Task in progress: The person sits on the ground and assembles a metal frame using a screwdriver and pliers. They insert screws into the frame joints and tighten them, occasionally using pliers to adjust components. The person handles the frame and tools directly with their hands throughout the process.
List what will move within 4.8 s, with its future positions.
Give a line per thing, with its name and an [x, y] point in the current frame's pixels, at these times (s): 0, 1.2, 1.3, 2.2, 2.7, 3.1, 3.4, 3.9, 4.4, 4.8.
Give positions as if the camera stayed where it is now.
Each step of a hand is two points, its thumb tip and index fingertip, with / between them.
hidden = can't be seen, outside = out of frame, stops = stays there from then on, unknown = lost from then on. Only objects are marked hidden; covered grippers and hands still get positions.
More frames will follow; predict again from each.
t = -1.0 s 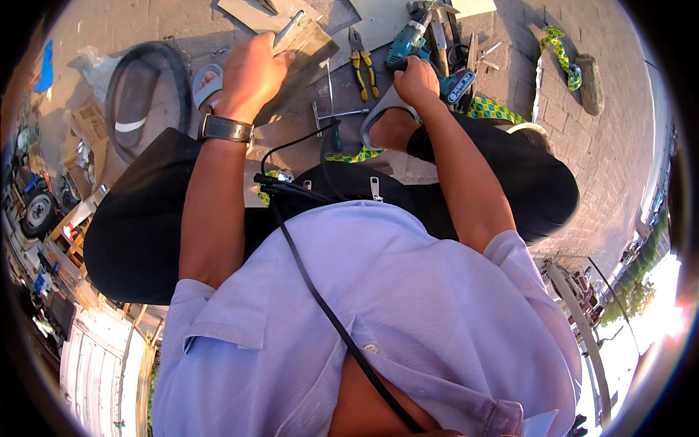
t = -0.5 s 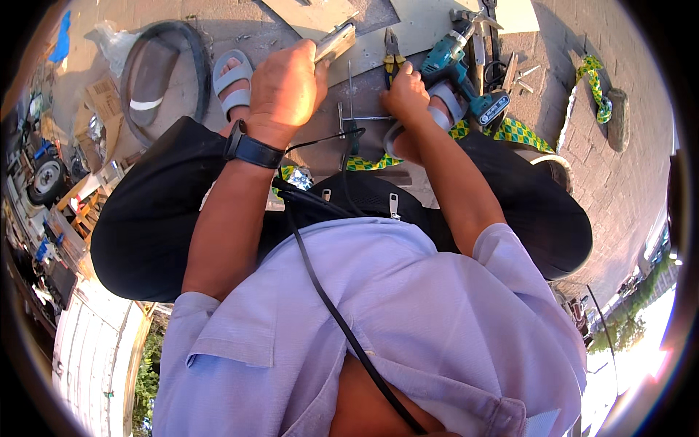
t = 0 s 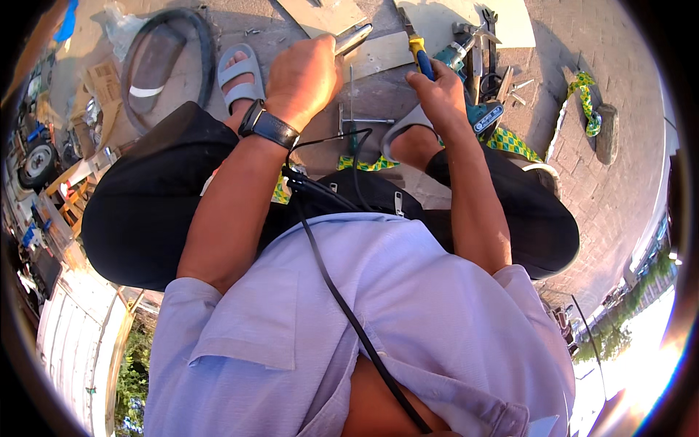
dusty flat panel with metal edge strip: [343, 49] [342, 49] [342, 48] [349, 43] [350, 43] [345, 48] [345, 48] [344, 47] [344, 47] [324, 55]
yellow and blue handled pliers: [418, 48] [380, 57] [388, 55] [413, 26] [401, 38] [407, 34] [398, 39] [402, 28] [385, 29] [405, 79]
left hand: [336, 59]/[322, 56] [327, 54]/[321, 49] [327, 54]/[320, 48] [338, 52]/[328, 49] [332, 49]/[329, 45] [331, 48]/[321, 43] [330, 49]/[320, 42] [328, 48]/[318, 40] [329, 48]/[319, 38] [319, 45]/[307, 35]
right hand: [412, 75]/[416, 71] [371, 88]/[401, 59] [369, 88]/[399, 58] [446, 59]/[432, 20] [421, 68]/[425, 23] [415, 80]/[426, 29] [408, 81]/[417, 34] [399, 67]/[409, 27] [398, 65]/[409, 22] [387, 102]/[391, 107]

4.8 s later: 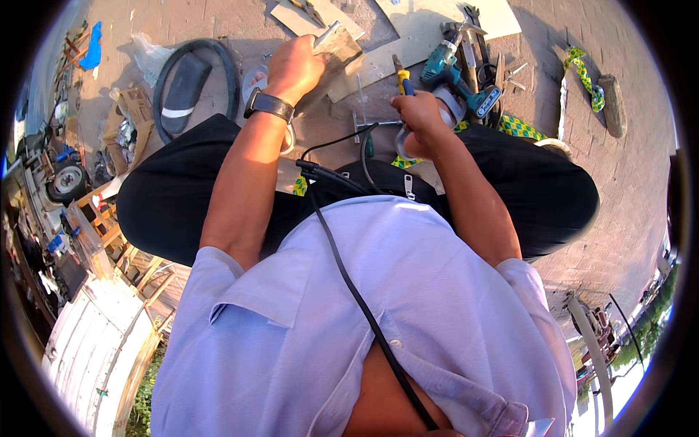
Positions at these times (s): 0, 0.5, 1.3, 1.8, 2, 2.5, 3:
dusty flat panel with metal edge strip: [330, 63] [295, 48] [311, 53] [316, 57] [321, 49] [303, 46] [297, 34]
yellow and blue handled pliers: [403, 76] [408, 65] [314, 51] [329, 57] [350, 58] [413, 58] [389, 96]
left hand: [324, 55]/[313, 48] [272, 27]/[269, 14] [285, 35]/[277, 31] [292, 36]/[284, 33] [296, 33]/[291, 30] [266, 27]/[264, 19] [209, 22]/[212, 6]
right hand: [392, 101]/[397, 106] [394, 83]/[397, 88] [334, 119]/[337, 60] [341, 121]/[345, 65] [346, 125]/[349, 69] [395, 101]/[401, 84] [391, 114]/[391, 116]

